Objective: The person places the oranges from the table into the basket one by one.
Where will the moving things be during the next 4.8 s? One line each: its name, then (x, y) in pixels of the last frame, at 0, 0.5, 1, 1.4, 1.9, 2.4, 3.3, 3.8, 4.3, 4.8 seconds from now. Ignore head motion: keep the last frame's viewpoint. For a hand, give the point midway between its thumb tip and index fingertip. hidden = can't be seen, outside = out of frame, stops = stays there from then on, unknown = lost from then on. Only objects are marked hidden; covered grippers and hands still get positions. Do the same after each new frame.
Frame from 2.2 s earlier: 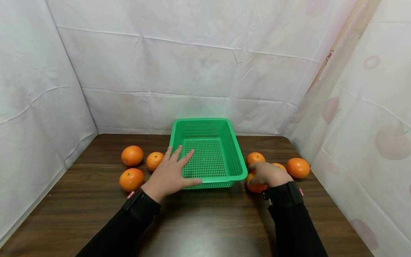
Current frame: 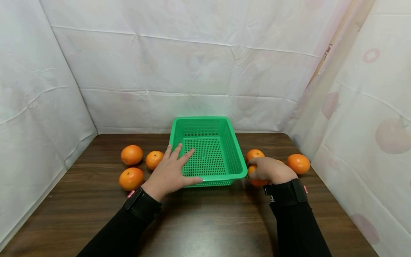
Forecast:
orange: (258, 176) (259, 174) (260, 172) (260, 169) (260, 167) (260, 165) (257, 155) (257, 150) (254, 147) (252, 146)
right hand: (248, 175) (250, 173) (252, 172) (251, 166) (251, 164) (251, 161) (250, 152) (249, 146) (247, 142) (244, 142)

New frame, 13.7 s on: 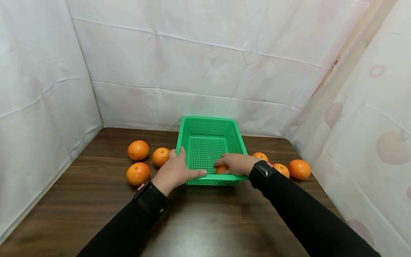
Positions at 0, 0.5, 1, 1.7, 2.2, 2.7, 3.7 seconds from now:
right hand: (215, 173) (215, 171) (215, 172) (216, 170) (220, 168) (223, 167) (232, 148)

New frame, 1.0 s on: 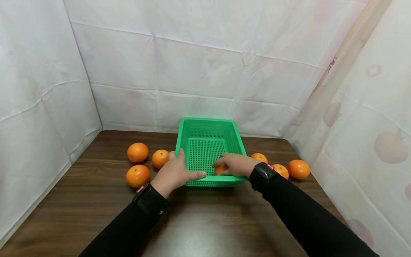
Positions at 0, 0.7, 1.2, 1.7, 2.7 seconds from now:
right hand: (215, 173) (215, 171) (219, 169) (222, 168) (230, 149)

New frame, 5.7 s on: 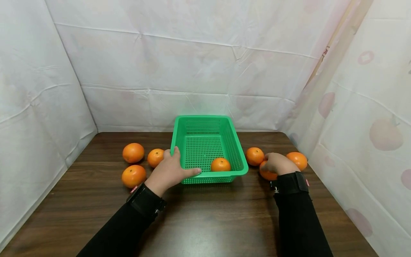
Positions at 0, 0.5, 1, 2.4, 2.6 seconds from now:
orange: (269, 170) (269, 170) (269, 169) (270, 155) (269, 153)
right hand: (264, 164) (261, 166) (262, 164) (264, 155) (262, 152)

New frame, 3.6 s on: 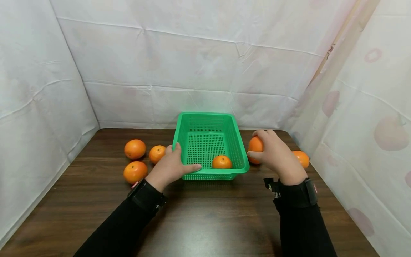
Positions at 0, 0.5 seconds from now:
orange: (259, 147) (249, 150)
right hand: (251, 146) (240, 150)

